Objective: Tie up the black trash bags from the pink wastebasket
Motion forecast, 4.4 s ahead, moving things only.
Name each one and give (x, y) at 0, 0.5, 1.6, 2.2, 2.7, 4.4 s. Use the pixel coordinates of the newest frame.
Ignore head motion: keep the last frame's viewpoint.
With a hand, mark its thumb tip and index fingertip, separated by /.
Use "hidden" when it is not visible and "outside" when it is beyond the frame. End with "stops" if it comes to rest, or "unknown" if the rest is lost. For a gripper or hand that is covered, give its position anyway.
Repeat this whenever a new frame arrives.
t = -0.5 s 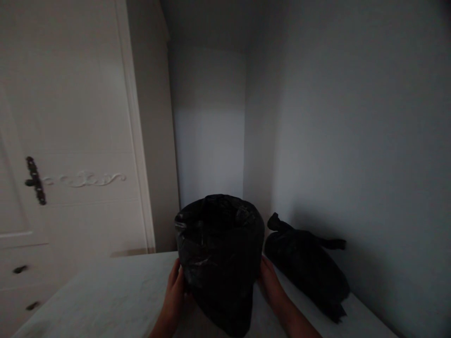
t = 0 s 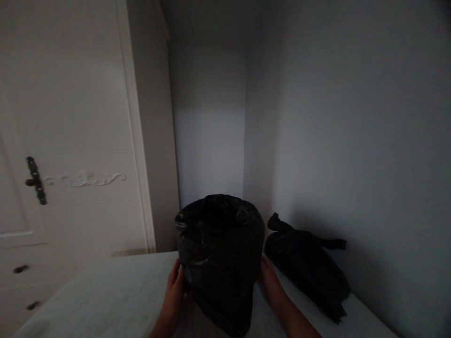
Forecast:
left hand: (186, 263)/(186, 256) (185, 262)/(186, 255) (186, 262)/(187, 255) (186, 263)/(187, 255) (185, 263)/(186, 256) (184, 217)/(179, 214)

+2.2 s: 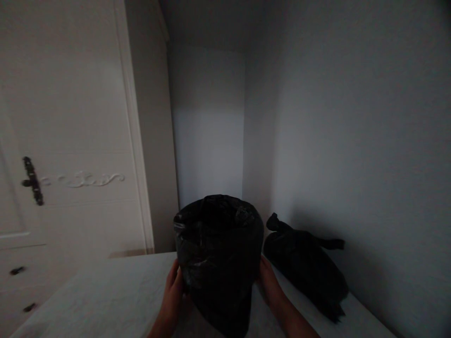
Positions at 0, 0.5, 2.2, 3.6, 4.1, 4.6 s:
pink plastic wastebasket: (216, 280) (216, 279) hidden (201, 333) stops
empty black trash bag: (218, 258) (218, 259) (220, 258) (220, 261) (212, 226) (208, 215)
left hand: (185, 263)/(186, 256) (184, 263)/(185, 257) (183, 218)/(178, 215) (179, 240)/(182, 239) unknown
right hand: (252, 252)/(244, 251) (253, 252)/(243, 252) (247, 205)/(253, 212) (243, 189)/(243, 191) (243, 173)/(240, 171) (234, 157)/(230, 155)

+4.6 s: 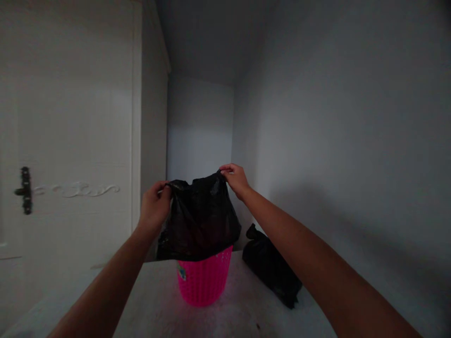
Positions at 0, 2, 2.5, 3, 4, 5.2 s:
empty black trash bag: (199, 219) (76, 266) (65, 296) (68, 299) (75, 304) (75, 304)
filled black trash bag: (271, 266) (276, 265) (271, 231) (218, 180) (203, 225) (205, 227)
right hand: (221, 172)/(218, 171) (277, 251)/(272, 244) (268, 209)/(266, 210) (235, 163)/(232, 162) (211, 221)/(210, 215) (219, 221)/(208, 212)

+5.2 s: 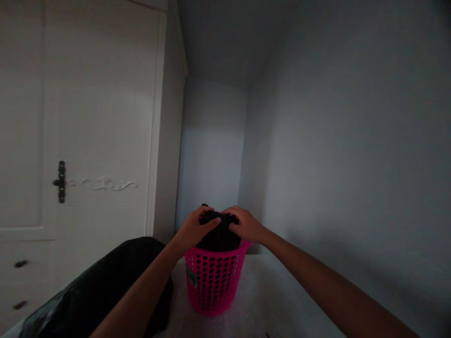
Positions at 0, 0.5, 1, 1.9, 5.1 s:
filled black trash bag: (218, 235) (217, 233) (217, 233) (213, 259) (218, 268)
left hand: (215, 219)/(216, 212) (201, 223)/(207, 217) (198, 218)/(196, 216) (166, 267)/(167, 259) unknown
right hand: (229, 226)/(219, 217) (234, 219)/(223, 219) (234, 223)/(232, 215) (266, 263)/(265, 258) (246, 256)/(230, 257)

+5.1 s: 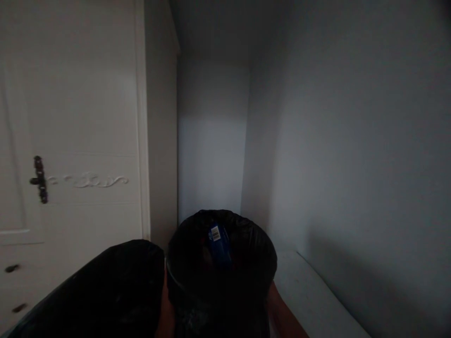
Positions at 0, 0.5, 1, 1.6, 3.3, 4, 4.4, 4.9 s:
pink plastic wastebasket: (220, 299) (226, 296) (215, 284) (215, 276) (204, 292) (203, 295) stops
filled black trash bag: (221, 275) (228, 275) (215, 268) (214, 256) stops

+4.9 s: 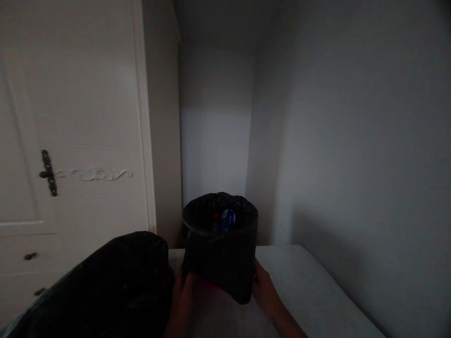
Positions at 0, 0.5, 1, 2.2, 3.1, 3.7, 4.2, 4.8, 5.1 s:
pink plastic wastebasket: (207, 285) (207, 285) (208, 286) (228, 292) (228, 292) (228, 292) (228, 292) (223, 290) (218, 289)
filled black trash bag: (221, 246) (220, 247) (220, 246) (221, 242) (222, 233) (224, 223) (224, 219) (222, 226) (221, 230)
left hand: (190, 269)/(192, 262) (191, 269)/(191, 263) (190, 269)/(191, 264) (187, 272)/(187, 270) (199, 272)/(211, 259) (212, 255)/(222, 253) (222, 245)/(227, 235) (175, 249)/(195, 253) (183, 238)/(200, 222)
right hand: (246, 270)/(239, 255) (246, 268)/(240, 255) (246, 270)/(240, 256) (260, 252)/(259, 247) (251, 258)/(269, 233) (239, 255)/(245, 236) (253, 243)/(241, 234) (246, 211)/(243, 219) (231, 229)/(235, 232)

